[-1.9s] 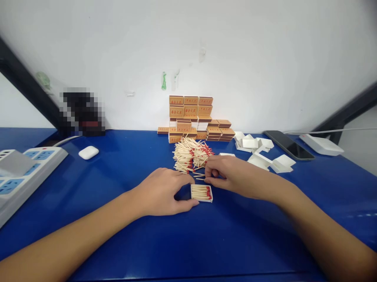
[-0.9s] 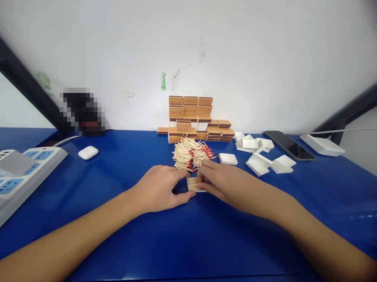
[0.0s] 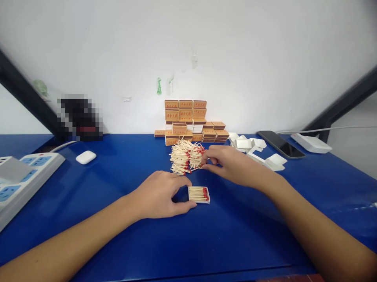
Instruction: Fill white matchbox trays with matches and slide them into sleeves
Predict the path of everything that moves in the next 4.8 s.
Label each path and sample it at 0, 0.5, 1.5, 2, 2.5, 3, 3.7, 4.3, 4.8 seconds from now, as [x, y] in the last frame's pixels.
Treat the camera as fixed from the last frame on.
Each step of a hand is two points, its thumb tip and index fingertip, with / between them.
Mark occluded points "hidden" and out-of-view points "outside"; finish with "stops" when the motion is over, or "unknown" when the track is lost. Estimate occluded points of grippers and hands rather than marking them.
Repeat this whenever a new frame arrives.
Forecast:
white matchbox tray full of matches: [199, 194] [207, 210] [204, 207] [202, 200] [196, 188] stops
small bunch of red-tipped matches: hidden [183, 172] [192, 178] [194, 179] [195, 181] [195, 184] stops
left hand: [194, 203]/[190, 193] [199, 221]/[190, 208] [198, 219]/[192, 205] [197, 210]/[192, 198] [191, 197]/[185, 189] [191, 196]/[184, 190] [191, 197]/[183, 189] [191, 197]/[183, 189] [191, 196]/[187, 186]
right hand: [205, 165]/[206, 168] [182, 175]/[183, 174] [195, 179]/[199, 179] [195, 179]/[200, 182] [198, 180]/[204, 184] [199, 184]/[201, 187] [203, 187]/[204, 189] [200, 181]/[203, 185] [204, 182]/[206, 185]

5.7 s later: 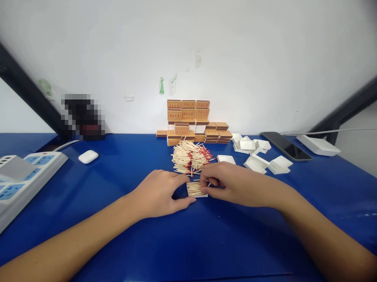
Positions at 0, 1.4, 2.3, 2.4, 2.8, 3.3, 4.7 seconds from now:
white matchbox tray full of matches: [197, 190] [197, 188] [188, 169] [185, 167] [183, 165] [187, 173] [196, 173]
orange matchbox sleeve: [212, 132] [212, 132] [212, 132] [212, 130] [212, 132] [212, 135] [183, 157]
left hand: [193, 199]/[186, 189] [193, 198]/[187, 188] [185, 177]/[182, 167] [183, 175]/[180, 165] [182, 173]/[179, 163] [184, 181]/[182, 170] [178, 165]/[177, 154]
right hand: [206, 188]/[210, 191] [206, 179]/[212, 183] [216, 136]/[218, 131] [211, 139]/[213, 131] [212, 140]/[215, 132] [212, 143]/[215, 133] [203, 182]/[201, 171]

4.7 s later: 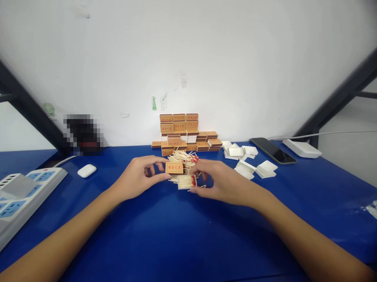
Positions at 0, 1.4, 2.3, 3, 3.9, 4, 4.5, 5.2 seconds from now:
white matchbox tray full of matches: [187, 182] [191, 172] [187, 181] [189, 175] [182, 172] [180, 169] hidden hidden
orange matchbox sleeve: [174, 168] [149, 190] [169, 182] [172, 176] [177, 173] [175, 170] stops
left hand: [170, 175]/[170, 165] [138, 191]/[158, 181] [170, 191]/[176, 174] [171, 187]/[174, 170] [177, 185]/[174, 166] [175, 179]/[171, 163] [174, 173]/[170, 159] [176, 176]/[171, 160]
right hand: [193, 190]/[192, 180] [195, 179]/[198, 173] [192, 190]/[190, 177] [194, 184]/[191, 175] [184, 180]/[179, 167] [185, 173]/[184, 151] [187, 174]/[187, 153] [178, 191]/[184, 156]

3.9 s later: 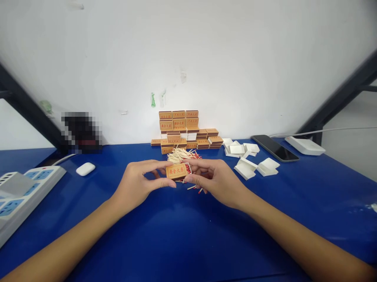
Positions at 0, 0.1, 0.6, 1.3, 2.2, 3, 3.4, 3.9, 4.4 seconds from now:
orange matchbox sleeve: [176, 172] [175, 169] [175, 165] [175, 167] [144, 143] [147, 142] [148, 143] hidden hidden
left hand: [176, 183]/[173, 165] [174, 177]/[171, 161] [174, 172]/[169, 157] [175, 174]/[171, 159] [145, 144]/[138, 138] [154, 142]/[150, 136] [155, 143]/[155, 139] [154, 141]/[153, 135] [154, 155]/[153, 159]
right hand: [183, 179]/[179, 166] [184, 172]/[184, 149] [187, 172]/[187, 151] [177, 190]/[184, 155] [185, 173]/[192, 145] [188, 167]/[185, 164] [186, 171]/[182, 171] [187, 170]/[183, 173] [213, 155]/[215, 158]

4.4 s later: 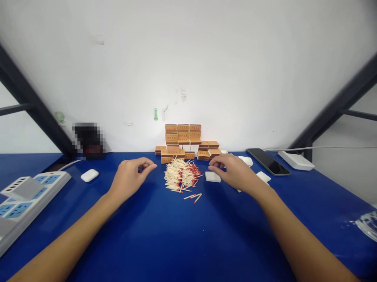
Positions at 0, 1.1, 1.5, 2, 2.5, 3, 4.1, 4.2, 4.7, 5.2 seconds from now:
white matchbox tray: [213, 177] [186, 213] [185, 213] [185, 212] [186, 209] [188, 212] stops
pair of red-tipped matches: [197, 197] [197, 198] [199, 202] [198, 200] [185, 210] [186, 217] stops
left hand: [155, 165]/[154, 168] [184, 230]/[178, 207] [181, 221]/[176, 208] stops
right hand: [210, 167]/[212, 170] [201, 198]/[202, 196] [205, 200]/[206, 202] [207, 203]/[208, 203] [197, 214]/[195, 214] [194, 214]/[194, 217] [188, 207]/[191, 212] [192, 197]/[194, 201] [193, 196]/[197, 200] [192, 200]/[181, 191]

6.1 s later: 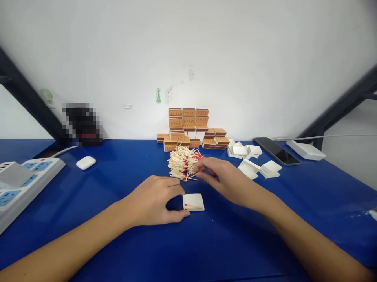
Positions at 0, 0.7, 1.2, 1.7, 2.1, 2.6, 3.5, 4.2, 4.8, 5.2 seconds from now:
white matchbox tray: [193, 202] [188, 191] [191, 198] [191, 198] [190, 194] [187, 190] [189, 193] [190, 194] [188, 197] [186, 196]
red-tipped match: hidden hidden hidden [189, 171] [188, 181] [187, 192] [190, 193] hidden hidden hidden
left hand: [188, 212]/[182, 201] [184, 199]/[176, 193] [185, 207]/[179, 197] [185, 208]/[179, 198] [184, 203]/[178, 195] [183, 197]/[176, 191] [184, 200]/[176, 194] [184, 203]/[179, 195] [179, 199]/[184, 192] [191, 210]/[169, 197]
right hand: [199, 174]/[195, 176] [188, 192]/[190, 194] [190, 180]/[184, 180] [192, 172]/[190, 176] [190, 176]/[189, 180] [190, 188]/[191, 192] [191, 187]/[190, 191] [190, 197]/[187, 200] [195, 189]/[193, 191] [196, 196]/[200, 201]

